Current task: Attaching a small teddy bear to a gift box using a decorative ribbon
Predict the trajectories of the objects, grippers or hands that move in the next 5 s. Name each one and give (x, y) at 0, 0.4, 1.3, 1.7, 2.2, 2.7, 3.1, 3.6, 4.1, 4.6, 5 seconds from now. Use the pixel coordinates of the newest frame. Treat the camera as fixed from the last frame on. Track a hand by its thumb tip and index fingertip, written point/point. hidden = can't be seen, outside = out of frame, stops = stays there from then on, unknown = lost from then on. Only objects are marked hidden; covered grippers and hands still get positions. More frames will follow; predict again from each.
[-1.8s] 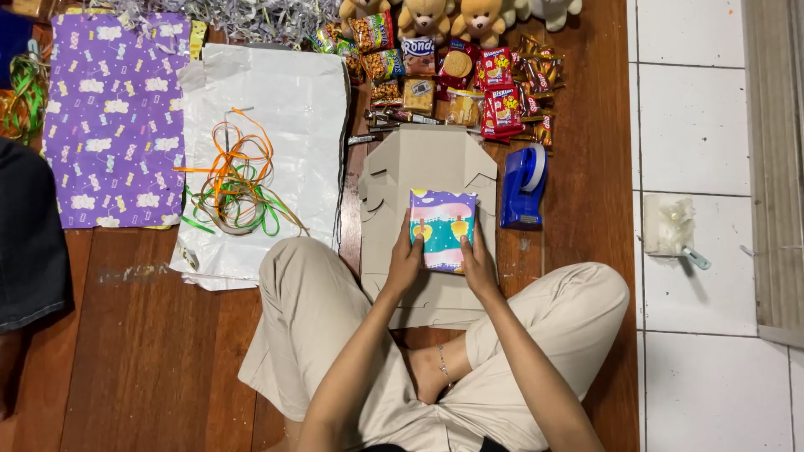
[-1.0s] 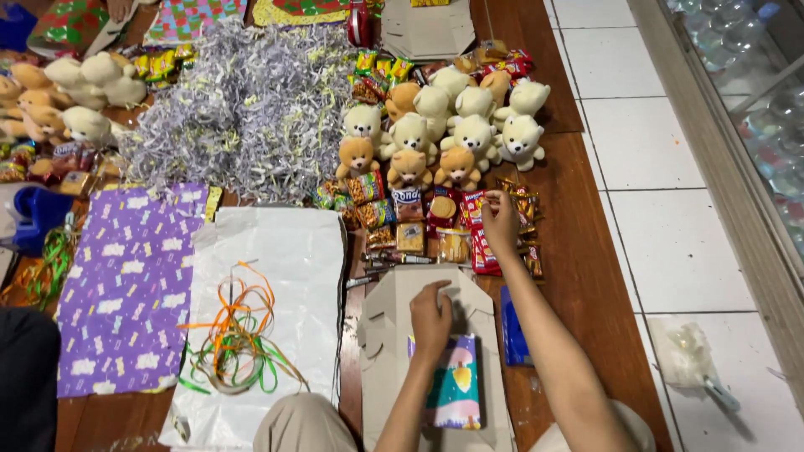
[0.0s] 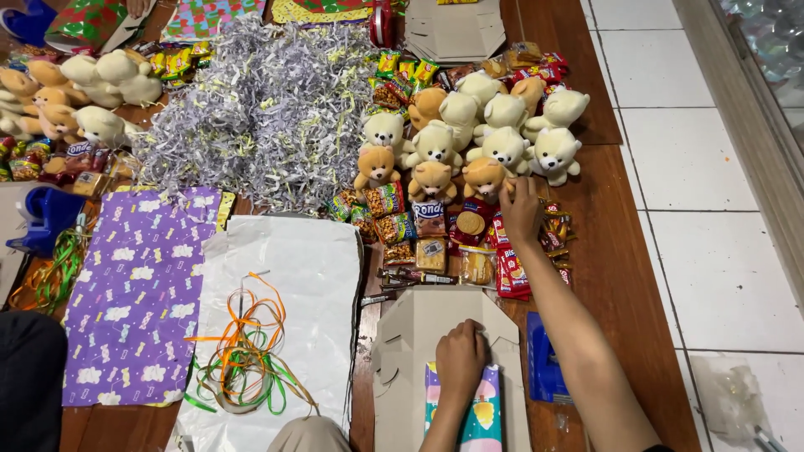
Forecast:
small tan teddy bear: (484, 181) (503, 180) (458, 424) (459, 431) (457, 432) (456, 433) (456, 433) (452, 439) stops
left hand: (474, 335)/(478, 333) (474, 337)/(479, 333) (429, 443)/(425, 410) (420, 445)/(409, 408) (420, 434)/(427, 415) (417, 431)/(425, 412) (427, 431)/(429, 412) (383, 422)/(390, 407) (317, 374)/(320, 362) (206, 395)/(214, 377) (237, 387)/(248, 367)
right hand: (507, 185)/(511, 185) (523, 193)/(527, 192) (482, 434)/(484, 417) (509, 440)/(502, 405) (495, 439)/(480, 415) (491, 441)/(484, 411) (485, 438)/(481, 411) (522, 439)/(511, 413) (330, 411)/(325, 411) (272, 369)/(272, 353) (282, 384)/(264, 381)

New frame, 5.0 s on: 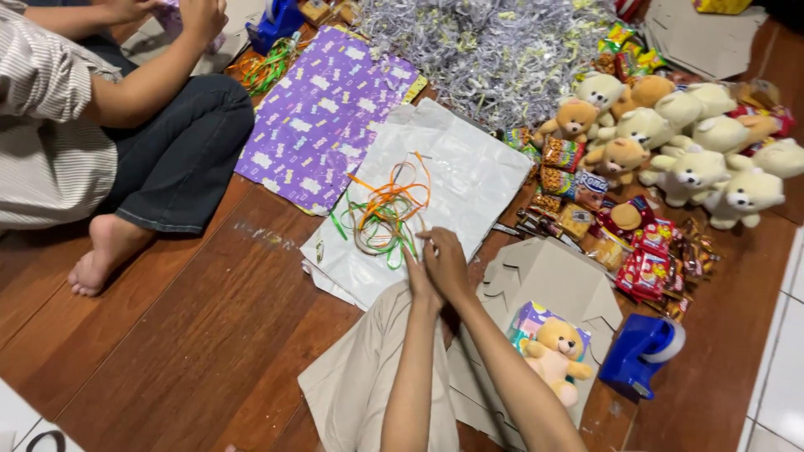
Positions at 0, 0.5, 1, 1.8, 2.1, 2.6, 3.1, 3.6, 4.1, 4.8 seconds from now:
thin gold ribbon: (413, 235) (511, 314) (548, 362) (587, 384) (590, 406) (557, 315) (537, 309) (538, 314) (539, 312) (455, 316)
left hand: (385, 229)/(393, 220) (413, 247)/(416, 241) (510, 292)/(505, 263) (567, 378)/(569, 379) (578, 413)/(587, 398) (525, 300)/(528, 299) (512, 306)/(507, 307) (516, 304)/(514, 310) (510, 303)/(508, 304) (519, 298)/(510, 306)
right hand: (429, 245)/(417, 235) (645, 382)/(654, 362) (678, 414)/(683, 392) (678, 447)/(679, 422) outside (630, 359)/(627, 351) (580, 340)/(579, 332) (583, 341)/(572, 336) (593, 342)/(580, 332) (583, 337)/(574, 326)

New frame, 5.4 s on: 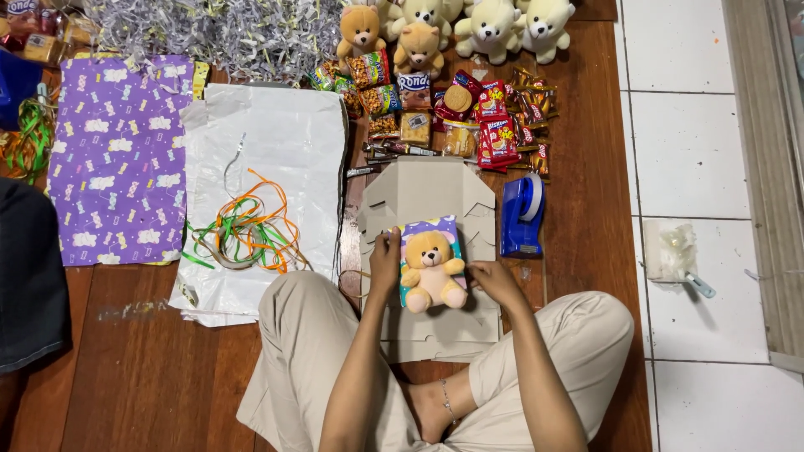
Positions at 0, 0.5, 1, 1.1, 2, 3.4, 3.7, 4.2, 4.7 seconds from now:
thin gold ribbon: (362, 272) (475, 266) (361, 272) (360, 273) (410, 267) (391, 261) (390, 260) (384, 267) (391, 264)
left hand: (398, 226)/(396, 235) (391, 235)/(388, 254) (408, 252)/(408, 252) (407, 254)/(405, 251) (409, 268)/(414, 268) (365, 251)/(374, 271) (333, 251)/(340, 253) (288, 270)/(286, 263) (374, 268)/(376, 253)
right hand: (467, 269)/(464, 265) (477, 269)/(469, 270) (482, 267)/(472, 264) (482, 267)/(474, 263) (475, 272)/(467, 268) (494, 274)/(490, 259) (514, 276)/(515, 260) (566, 283)/(533, 282) (508, 264)/(496, 266)

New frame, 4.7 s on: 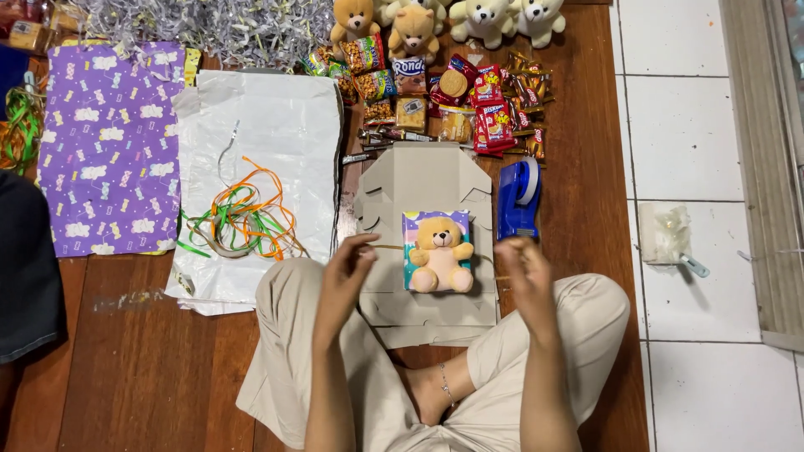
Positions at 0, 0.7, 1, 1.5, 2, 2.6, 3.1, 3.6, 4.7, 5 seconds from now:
thin gold ribbon: (389, 246) (390, 244) (383, 244) (435, 255) (457, 247) (447, 242) (445, 249) (459, 247) (443, 252) (440, 251)
left hand: (372, 251)/(375, 236) (373, 249)/(368, 226) (363, 270)/(365, 248) (427, 273)/(438, 269) (456, 264)/(460, 263) (443, 245)/(452, 251) (428, 236)/(434, 242) (452, 243)/(451, 249) (336, 253)/(340, 259) (329, 258)/(318, 256)
right hand: (507, 244)/(495, 247) (506, 252)/(493, 256) (544, 257)/(526, 266) (506, 263)/(476, 260) (461, 254)/(468, 230) (462, 247)/(452, 239) (455, 270)/(449, 267) (472, 250)/(461, 240) (558, 250)/(554, 235) (549, 254)/(545, 240)

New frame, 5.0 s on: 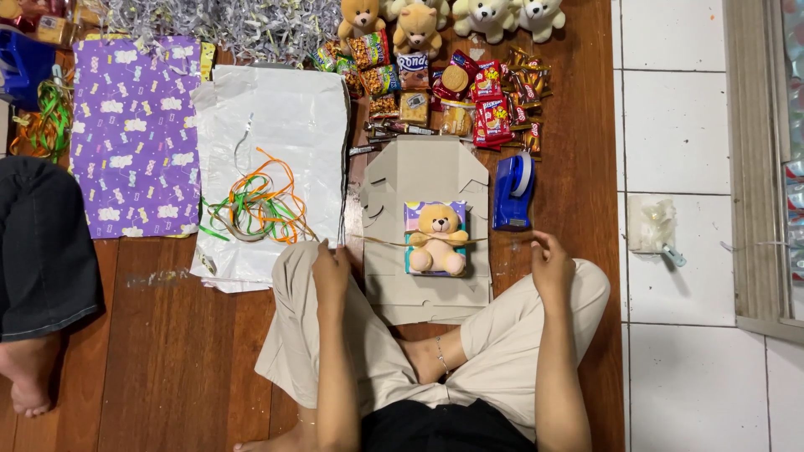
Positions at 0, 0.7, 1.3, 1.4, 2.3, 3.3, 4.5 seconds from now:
gift box wrapped in purple and teal paper: (436, 237) (436, 237) (436, 237) (436, 237) (436, 237) (437, 244) (437, 268)
small tan teddy bear: (437, 240) (438, 241) (440, 240) (440, 240) (441, 240) (442, 247) (442, 271)
thin gold ribbon: (437, 240) (436, 237) (437, 240) (437, 240) (442, 247) (441, 252) (442, 277)
left hand: (337, 244)/(327, 242) (421, 247)/(414, 236) (416, 244)/(415, 240) (415, 245)/(414, 242) (424, 251)/(417, 249) (417, 255)/(414, 255) (432, 285)/(420, 288)
right hand: (536, 245)/(533, 232) (449, 249)/(450, 241) (450, 248)/(454, 245) (451, 248)/(455, 245) (462, 247)/(456, 245) (463, 255)/(464, 253) (455, 280)/(461, 284)

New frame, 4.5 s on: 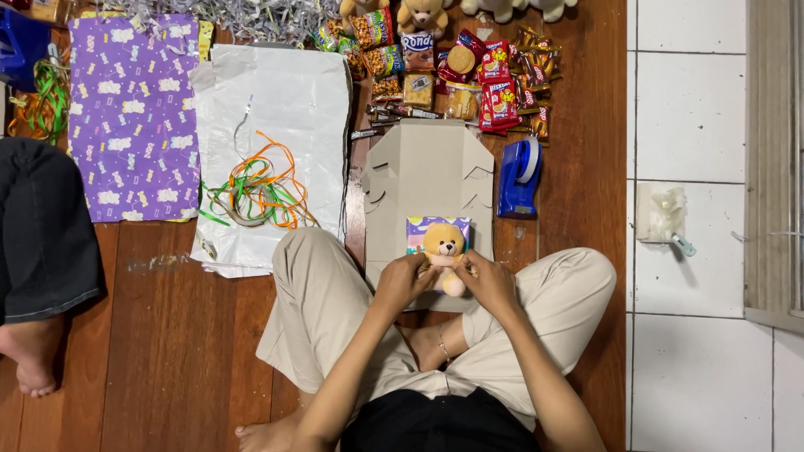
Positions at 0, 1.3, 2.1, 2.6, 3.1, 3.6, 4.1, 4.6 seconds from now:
left hand: (434, 272)/(421, 275) (430, 266)/(418, 280) (434, 254)/(432, 266) (424, 261)/(434, 261) (430, 263)/(437, 259) (430, 267)/(431, 247) (431, 265)/(435, 260) (431, 261)/(431, 263)
right hand: (457, 267)/(463, 270) (458, 256)/(455, 266) (450, 265)/(441, 268) (447, 267)/(442, 263) (439, 267)/(434, 264) (437, 265)/(436, 262) stops

